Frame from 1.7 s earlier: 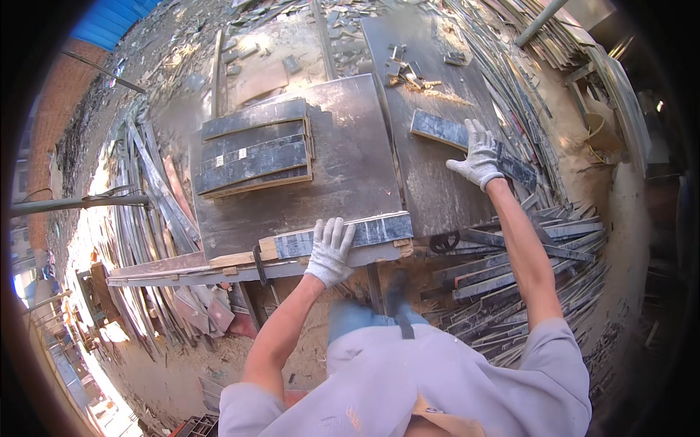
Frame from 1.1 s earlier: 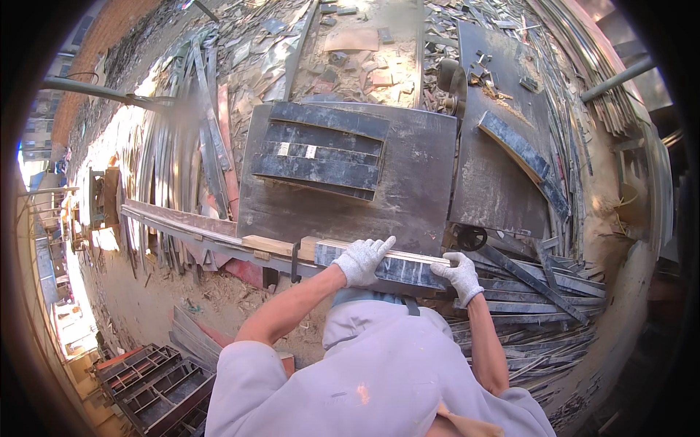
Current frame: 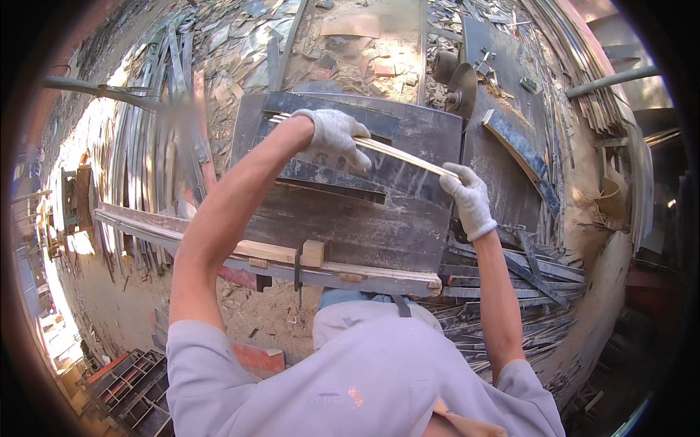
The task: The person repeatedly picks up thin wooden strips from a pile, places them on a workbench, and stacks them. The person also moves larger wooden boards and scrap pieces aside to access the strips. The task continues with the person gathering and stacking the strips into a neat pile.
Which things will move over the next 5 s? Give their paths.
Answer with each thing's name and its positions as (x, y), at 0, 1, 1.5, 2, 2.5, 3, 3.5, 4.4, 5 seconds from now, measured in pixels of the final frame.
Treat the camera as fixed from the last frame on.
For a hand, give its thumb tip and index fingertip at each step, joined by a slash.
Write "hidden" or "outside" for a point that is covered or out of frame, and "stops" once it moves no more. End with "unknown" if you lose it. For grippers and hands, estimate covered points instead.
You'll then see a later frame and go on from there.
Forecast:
bundle of white-streaked dark strips: (366, 155) (323, 142) (317, 127) (311, 129) (314, 128) (320, 127) stops
sliding saw table with fence: (341, 191) (341, 191) (341, 191) (341, 191) (341, 191) (341, 191) (341, 191) (356, 180) (368, 181)
left hand: (367, 171)/(357, 151) (290, 174)/(265, 196) (313, 175)/(305, 185) (315, 175)/(303, 187) (315, 176)/(305, 189) (314, 174)/(314, 192) (310, 176)/(320, 189) (297, 240)/(295, 235) (367, 246)/(354, 232)
right hand: (440, 178)/(444, 167) (340, 166)/(333, 131) (339, 146)/(332, 116) (333, 148)/(327, 119) (339, 149)/(329, 129) (343, 120)/(348, 104) (337, 116)/(335, 102) (520, 178)/(535, 144) (522, 194)/(524, 183)

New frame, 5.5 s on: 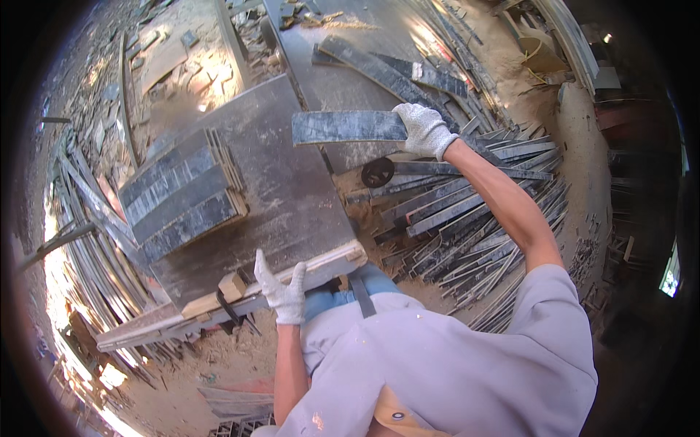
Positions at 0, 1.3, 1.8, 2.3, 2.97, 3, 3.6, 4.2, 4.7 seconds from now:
bundle of short dark plywood strips: (366, 127) (356, 233) (354, 231) (345, 226) (483, 285) (491, 281) (543, 254) (565, 279) (583, 281)
orange-faced plywood offcuts: hidden hidden hidden hidden (340, 220) (340, 221) (440, 236) (507, 255) (531, 249)
sliding saw table with fence: (241, 197) (243, 202) (243, 198) (233, 193) (267, 199) (267, 199) (304, 209) stops
left hand: (303, 267)/(258, 253) (330, 260)/(318, 214) (324, 251)/(313, 206) (317, 243)/(304, 199) (338, 233)/(323, 212) (341, 237)/(326, 218) (433, 250)/(433, 222) (501, 274)/(490, 250) (525, 280)/(522, 259)
right hand: (402, 137)/(398, 116) (391, 207)/(374, 183) (388, 196)/(371, 171) (379, 189)/(365, 164) (477, 263)/(449, 251) (483, 264)/(455, 249) (500, 256)/(491, 223) (510, 296)/(518, 233) (534, 298)/(524, 237)

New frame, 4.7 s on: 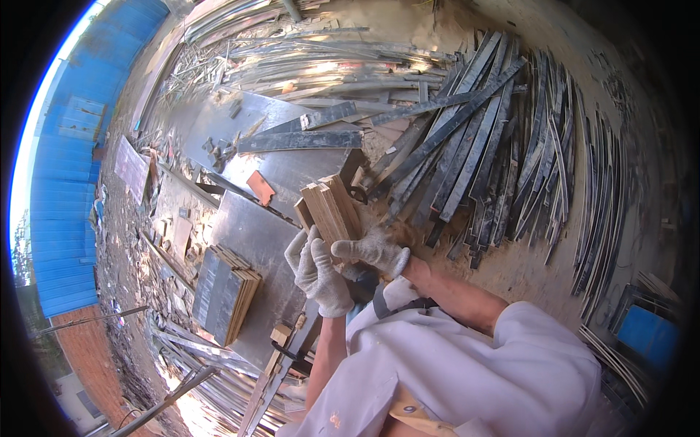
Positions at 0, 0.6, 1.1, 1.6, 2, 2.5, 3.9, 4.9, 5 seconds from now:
bundle of short dark plywood strips: (331, 213) (329, 213) (543, 137) hidden hidden hidden hidden hidden hidden
bundle of speckled black plywood strips: (301, 141) (301, 141) (301, 141) (301, 141) (301, 141) (301, 141) (311, 148) (303, 246) (306, 243)
red-orange broken wood scrap: (260, 187) (260, 187) (260, 187) (260, 187) (254, 191) (203, 140) hidden hidden hidden
orange-faced plywood offcuts: (308, 219) (303, 228) (309, 270) (342, 255) hidden hidden hidden hidden hidden
left hand: (321, 241)/(315, 228) (332, 238)/(318, 217) (304, 270)/(304, 263) (323, 277)/(313, 266) (300, 298)/(291, 298) (307, 288)/(299, 288) (305, 286)/(298, 285) (280, 270)/(291, 264) (273, 290)/(284, 283)
right hand: (333, 250)/(337, 197) (323, 255)/(330, 219) (536, 132)/(522, 128) (336, 248)/(348, 247) (245, 206)/(257, 179) (212, 124)/(223, 119) (332, 177)/(336, 157) (342, 217)/(328, 202) (339, 211)/(324, 195)

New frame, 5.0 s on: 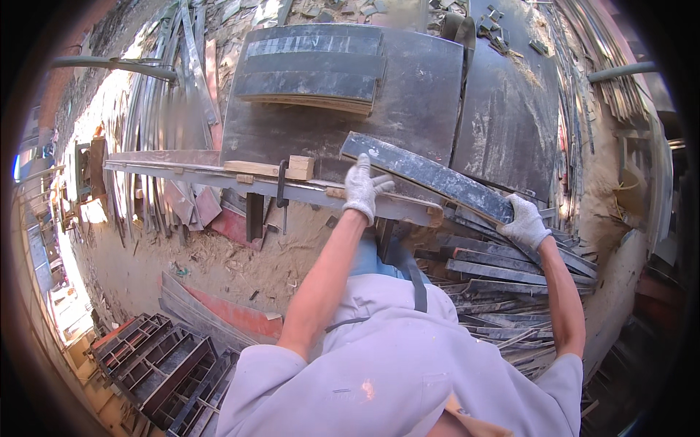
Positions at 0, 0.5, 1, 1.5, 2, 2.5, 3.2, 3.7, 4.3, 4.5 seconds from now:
bundle of speckled black plywood strips: (432, 177) (421, 173) (395, 180) (401, 178) (409, 169) (407, 161) (395, 159) (384, 140) (302, 58) (306, 52)
small bundle of black offcuts: hidden hidden hidden hidden hidden hidden (509, 245) (506, 206) (496, 232) (496, 223)
sliding saw table with fence: (341, 109) (341, 109) (342, 108) (358, 93) (364, 92) (362, 86) (371, 89) (353, 114) stops
left hand: (362, 153)/(365, 158) (271, 122)/(287, 121) (389, 191)/(389, 161) (380, 174)/(380, 159) (382, 162)/(385, 149) (381, 150)/(383, 140) (387, 155)/(383, 138) (375, 152)/(377, 131) (289, 61)/(297, 52) (291, 61)/(302, 47)
right hand: (499, 227)/(504, 201) (496, 241)/(498, 214) (471, 200)/(469, 176) (458, 205)/(465, 174) (473, 195)/(480, 167) (474, 182)/(481, 157) (520, 254)/(499, 256) (522, 224)/(498, 217) (512, 247)/(489, 241) (513, 238)/(489, 231)

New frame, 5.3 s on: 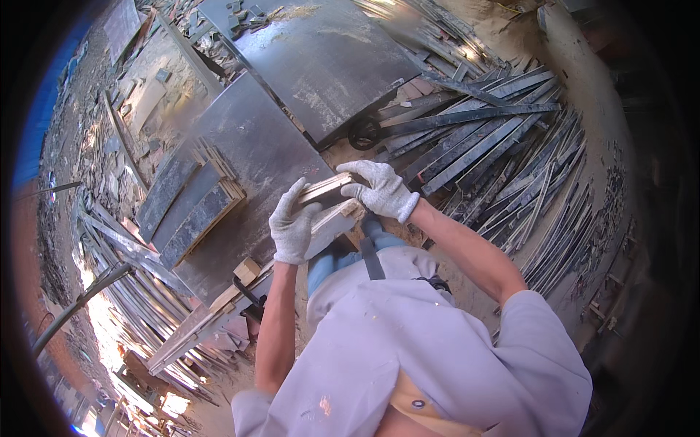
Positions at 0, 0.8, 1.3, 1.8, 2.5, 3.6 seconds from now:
small bundle of black offcuts: (325, 189) (336, 196) (334, 190) (333, 186) (316, 169) (617, 330)
sliding saw table with fence: (235, 186) (235, 186) (238, 184) (233, 180) (215, 169) (275, 212)
left hand: (317, 208)/(305, 182) (344, 226)/(322, 189) (341, 218)/(318, 183) (337, 209)/(319, 179) (327, 190)/(304, 161) (364, 264)/(346, 244)
right hand: (344, 190)/(341, 167) (346, 186)/(353, 175) (338, 212)/(346, 236) (332, 201)/(336, 219) (315, 178)/(321, 170) (601, 337)/(602, 329)

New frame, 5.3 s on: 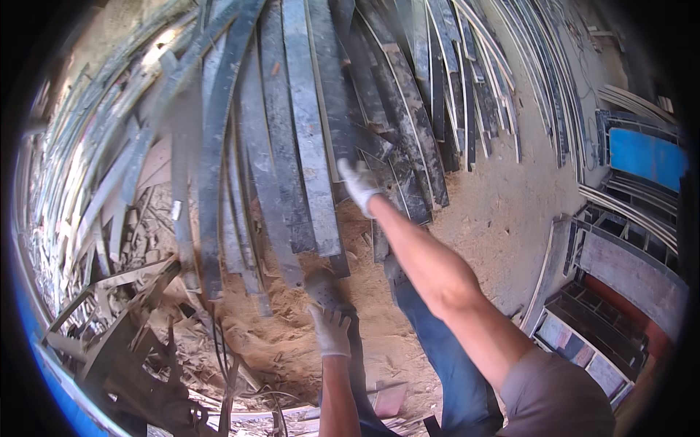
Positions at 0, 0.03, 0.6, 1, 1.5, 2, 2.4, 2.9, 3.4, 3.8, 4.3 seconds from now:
long pale gray strip: (310, 131) (310, 131) (267, 131) (258, 134) (261, 132) (271, 115) stops
long black plywood strip: hidden hidden (314, 113) (307, 101) (313, 91) (377, 129) (471, 112) (264, 89) (193, 107) (192, 118) (264, 87)
long blue-gray plywood strip: (328, 71) (310, 75) (301, 31) (301, 31) (301, 31) (301, 31) (301, 31) (301, 31) (311, 19) (322, 30) (364, 54)
left hand: (306, 312)/(320, 308) (303, 305)/(320, 301) (235, 278)/(254, 257) (258, 267)/(265, 261) (260, 269)/(267, 263) (336, 288)/(333, 283) (517, 335)/(500, 314) (418, 279)/(407, 271) (360, 206)/(346, 206) (356, 202)/(343, 198) (383, 207)/(370, 202)
right hand: (328, 168)/(343, 168) (315, 169)/(329, 171) (295, 192)/(321, 190) (280, 183)/(320, 165) (293, 171)/(325, 166) (383, 215)/(404, 204) (486, 275)/(480, 242) (415, 182)/(426, 157) (302, 77)/(331, 53) (337, 94)/(371, 69) (424, 161)/(440, 143)

